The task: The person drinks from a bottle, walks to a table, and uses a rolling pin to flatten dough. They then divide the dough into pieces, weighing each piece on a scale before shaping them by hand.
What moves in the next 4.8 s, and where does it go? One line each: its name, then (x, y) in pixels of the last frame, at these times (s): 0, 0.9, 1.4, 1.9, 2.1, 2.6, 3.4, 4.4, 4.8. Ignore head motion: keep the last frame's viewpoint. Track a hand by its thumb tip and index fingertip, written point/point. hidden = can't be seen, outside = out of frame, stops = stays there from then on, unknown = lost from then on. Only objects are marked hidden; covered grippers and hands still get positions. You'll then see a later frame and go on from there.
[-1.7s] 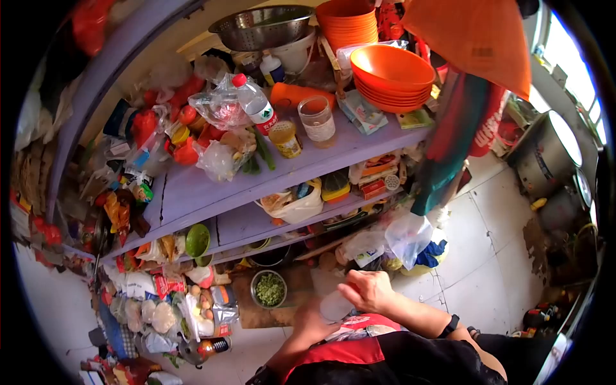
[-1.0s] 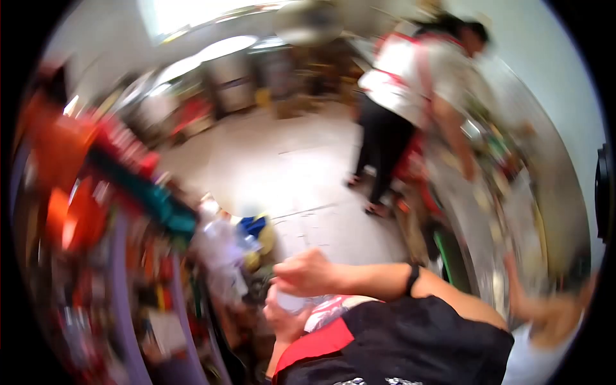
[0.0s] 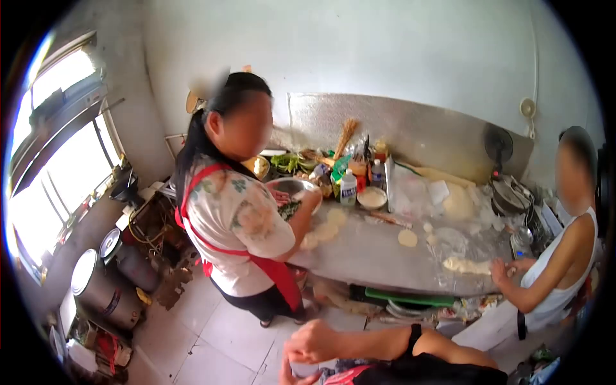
clear plastic bottle with red label: (304, 368) outside outside (299, 373) (288, 364) outside outside hidden hidden
red bottle cap: hidden hidden (300, 378) hidden hidden hidden (388, 325) hidden hidden
left hand: (320, 368)/(302, 352) outside/(321, 384) outside/(313, 374) outside/(307, 365) (313, 382)/(291, 351) outside outside outside outside
right hand: (289, 353)/(295, 349) outside outside/(294, 374) (374, 247)/(376, 230) (380, 294)/(378, 289) (384, 314)/(383, 314) (379, 319)/(377, 319) (383, 324)/(380, 324) (384, 331)/(382, 329)

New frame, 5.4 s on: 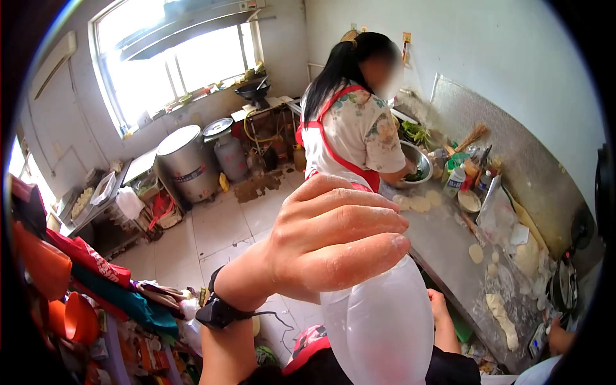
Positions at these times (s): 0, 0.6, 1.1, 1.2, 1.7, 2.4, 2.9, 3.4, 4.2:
clear plastic bottle with red label: (377, 316) (382, 295) (400, 268) (404, 266) (417, 264) (339, 310) (369, 310) (373, 276) (429, 202)
red bottle cap: hidden (423, 279) hidden hidden hidden (356, 292) hidden hidden hidden
left hand: (387, 256)/(406, 240) (384, 246)/(401, 225) (396, 236)/(407, 206) (394, 224)/(409, 202) (403, 231)/(416, 201) (351, 324)/(328, 295) (369, 321)/(354, 292) (372, 295)/(363, 271) (430, 217)/(418, 203)
right hand: (417, 298)/(418, 294) (417, 284)/(416, 279) (407, 269)/(406, 264) (406, 268)/(405, 262) (400, 259)/(397, 254) (370, 313)/(351, 292) (371, 290)/(379, 277) (380, 254)/(390, 252) (431, 186)/(434, 187)

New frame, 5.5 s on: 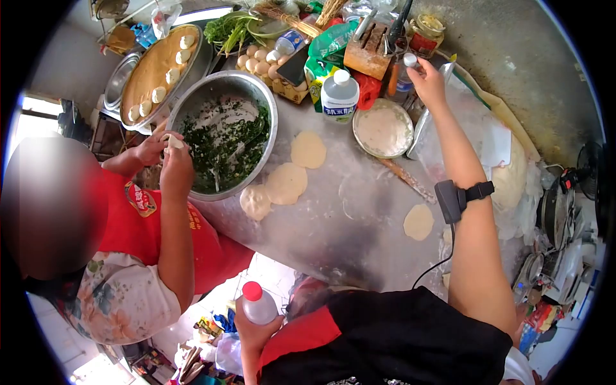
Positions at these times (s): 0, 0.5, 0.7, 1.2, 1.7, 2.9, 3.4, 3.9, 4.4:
clear plastic bottle with red label: (258, 307) (259, 306) (259, 307) (259, 315) (253, 338) outside outside outside outside
red bottle cap: (252, 291) (253, 291) (253, 292) (254, 300) (248, 323) outside outside outside outside
left hand: (281, 317)/(253, 296) (280, 315)/(252, 295) (280, 316)/(252, 295) (279, 325)/(251, 304) (274, 345)/(247, 329) outside outside outside outside
right hand: (408, 70)/(414, 60) (412, 67)/(418, 59) (414, 66)/(418, 59) (369, 92)/(367, 72) (232, 314)/(220, 297) outside outside outside outside

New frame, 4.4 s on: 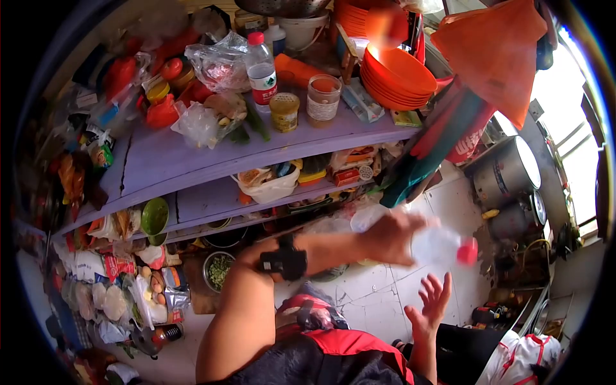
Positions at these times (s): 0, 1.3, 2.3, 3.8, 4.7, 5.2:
clear plastic bottle with red label: (433, 246) (418, 323) (412, 329) hidden hidden outside
red bottle cap: (468, 252) (458, 330) (435, 336) (474, 383) outside outside
left hand: (414, 258)/(436, 223) (262, 69)/(241, 61) (394, 334)/(415, 313) unknown
right hand: (404, 305)/(443, 273) (417, 332)/(441, 314) (429, 329)/(439, 328) outside/(481, 378) outside outside

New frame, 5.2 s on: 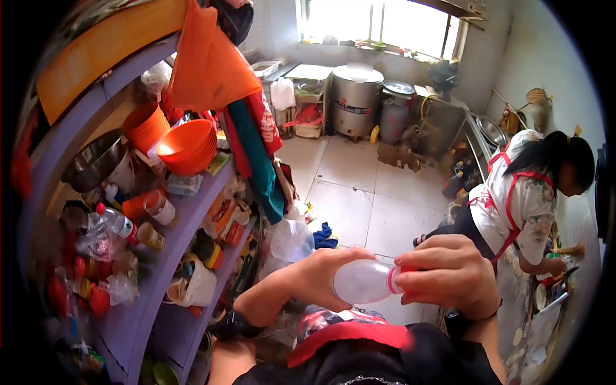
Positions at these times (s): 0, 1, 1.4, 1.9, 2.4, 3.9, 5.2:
clear plastic bottle with red label: (364, 281) (324, 263) (185, 181) (175, 174) (187, 179) hidden hidden
flat round dough wrapper: hidden hidden hidden hidden (537, 311) (521, 333) (516, 322)
left hand: (350, 305)/(375, 261) (329, 282)/(328, 248) (205, 180)/(180, 174) (194, 174)/(170, 178) (260, 226)/(243, 224) (488, 296)/(483, 291) (521, 315)/(519, 312)
right hand: (403, 303)/(402, 278) (334, 246)/(348, 245) (359, 245)/(352, 216) (386, 290)/(388, 273) (421, 309)/(419, 300) (519, 337)/(516, 343) (518, 325)/(515, 331)

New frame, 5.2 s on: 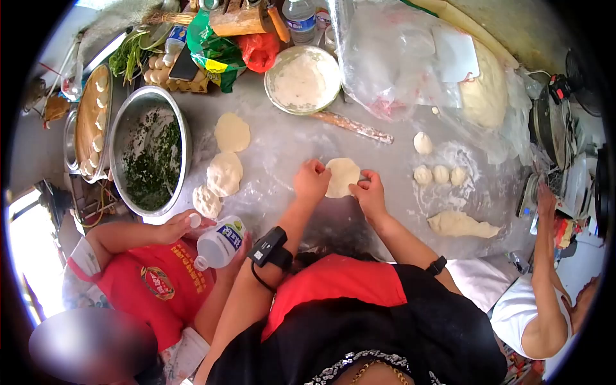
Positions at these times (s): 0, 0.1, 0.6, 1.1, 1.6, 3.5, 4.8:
flat round dough wrapper: (342, 177) (340, 178) (332, 199) (249, 169) stops
small dough ball: (423, 175) (423, 175) (423, 175) (422, 172) (402, 186) hidden (322, 171)
wooden rolling pin: (352, 126) (352, 126) (352, 126) (352, 126) (352, 126) hidden (347, 214)
left hand: (329, 170)/(321, 171) (328, 173)/(322, 175) (321, 202)/(318, 196) (250, 193)/(235, 184) (279, 215)/(268, 204) (302, 211)/(294, 192) (316, 169)/(311, 155)
right hand: (351, 186)/(361, 174) (350, 187)/(356, 178) (345, 205)/(344, 206) (407, 181)/(414, 174) (393, 196)/(407, 180) (378, 211)/(378, 201) (358, 220)/(354, 208)

